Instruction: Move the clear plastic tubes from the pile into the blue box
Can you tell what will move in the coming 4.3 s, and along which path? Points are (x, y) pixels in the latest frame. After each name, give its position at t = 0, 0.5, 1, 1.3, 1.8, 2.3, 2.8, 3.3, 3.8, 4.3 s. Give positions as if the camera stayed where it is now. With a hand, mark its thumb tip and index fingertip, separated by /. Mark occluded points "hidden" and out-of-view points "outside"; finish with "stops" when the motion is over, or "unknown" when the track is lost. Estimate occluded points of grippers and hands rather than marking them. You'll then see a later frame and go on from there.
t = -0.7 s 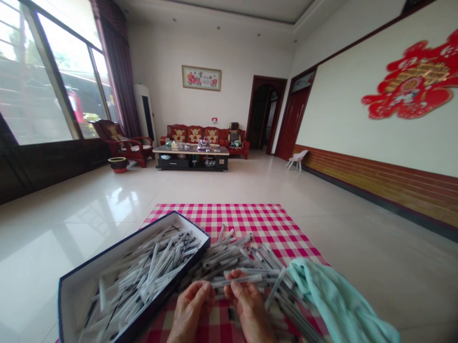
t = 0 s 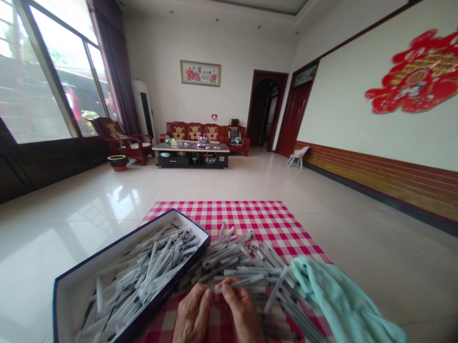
clear plastic pen tube: (238, 284) (238, 284) (238, 284) (239, 283) (238, 284) (238, 284) (238, 284) (239, 283) (242, 278) (241, 272)
left hand: (213, 291)/(215, 303) (213, 292)/(214, 300) (213, 293)/(214, 298) (209, 289)/(211, 306) (211, 290)/(210, 309) (206, 290)/(206, 307) (162, 272)/(164, 264) (210, 294)/(213, 292) (195, 286)/(195, 293) (149, 270)/(147, 268)
right hand: (226, 285)/(224, 284) (227, 286)/(225, 283) (227, 287)/(226, 284) (227, 287)/(225, 285) (227, 288)/(225, 286) (227, 286)/(226, 284) (228, 286)/(226, 284) (228, 284)/(226, 284) (234, 280)/(231, 276) (229, 284)/(225, 284)

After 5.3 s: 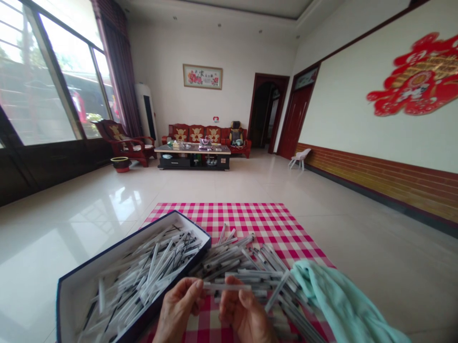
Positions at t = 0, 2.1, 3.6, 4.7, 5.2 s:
clear plastic pen tube: (226, 287) (231, 301) hidden hidden hidden
left hand: (203, 280)/(204, 291) (229, 306)/(232, 313) (219, 296)/(227, 292) (224, 298)/(226, 290) (219, 299)/(225, 300)
right hand: (243, 288)/(229, 280) (254, 274)/(244, 290) (251, 278)/(244, 275) (238, 281)/(232, 283) (237, 280)/(232, 287)

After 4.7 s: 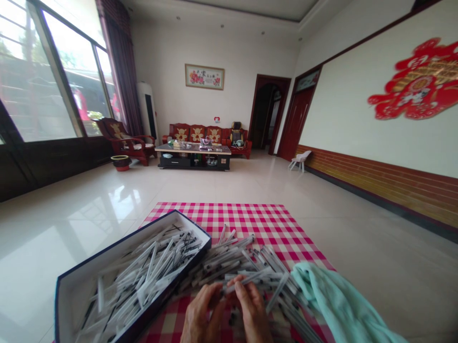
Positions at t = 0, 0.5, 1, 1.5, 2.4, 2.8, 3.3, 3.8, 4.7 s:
left hand: (224, 300)/(226, 291) (219, 301)/(225, 301) (216, 294)/(220, 311) (217, 294)/(221, 307) (215, 292)/(215, 315) (216, 292)/(217, 296) (168, 269)/(169, 258) (221, 296)/(225, 292) (201, 283)/(203, 287)
right hand: (238, 282)/(231, 284) (237, 281)/(232, 288) (236, 283)/(229, 289) (235, 284)/(229, 288) (237, 283)/(230, 286) (244, 279)/(240, 276) (242, 280)/(238, 278) (241, 280)/(235, 281) (235, 285)/(234, 279)

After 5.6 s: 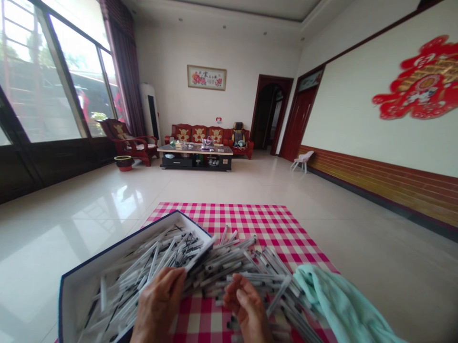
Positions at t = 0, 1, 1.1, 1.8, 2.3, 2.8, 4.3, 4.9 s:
clear plastic pen tube: hidden hidden hidden hidden (234, 282) (246, 283) (245, 287) (244, 288)
left hand: (184, 275)/(188, 275) (217, 306)/(223, 308) (217, 306)/(221, 310) (218, 299)/(223, 303) (213, 289)/(214, 277) (222, 300)/(226, 298) (215, 294)/(217, 313) (214, 292)/(216, 307)
right hand: (239, 290)/(235, 278) (260, 278)/(257, 274) (260, 279)/(257, 274) (237, 294)/(236, 280) (237, 291)/(235, 278) (248, 281)/(245, 273) (230, 292)/(228, 290) (231, 292)/(229, 289)

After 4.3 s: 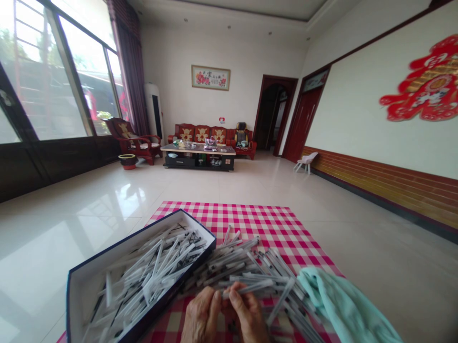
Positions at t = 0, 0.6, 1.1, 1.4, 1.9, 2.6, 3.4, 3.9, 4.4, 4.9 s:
clear plastic pen tube: (248, 288) (248, 289) (248, 289) (248, 289) (248, 290) (251, 288) (251, 287) (250, 287) (252, 287) (233, 279)
left hand: (219, 293)/(220, 312) (217, 291)/(219, 307) (220, 294)/(222, 305) (217, 292)/(219, 303) (216, 291)/(217, 308) (215, 288)/(217, 291) (210, 284)/(213, 276) (213, 288)/(216, 293) (163, 265)/(161, 261) (187, 270)/(189, 263)
right hand: (234, 292)/(231, 290) (234, 292)/(233, 289) (234, 293)/(233, 290) (234, 292)/(234, 288) (234, 293)/(232, 289) (241, 287)/(241, 280) (240, 287)/(240, 282) (238, 287)/(239, 281) (241, 287)/(239, 280) (233, 295)/(221, 296)

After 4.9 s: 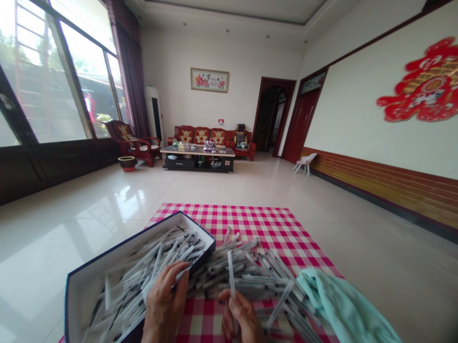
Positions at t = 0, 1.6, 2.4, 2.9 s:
clear plastic pen tube: (232, 281) (244, 294) stops
left hand: (186, 273)/(188, 266) (224, 300)/(224, 318) (224, 303)/(230, 304) (224, 296)/(221, 325)
right hand: (232, 297)/(220, 299) (235, 292)/(232, 296) (238, 288)/(233, 300) unknown

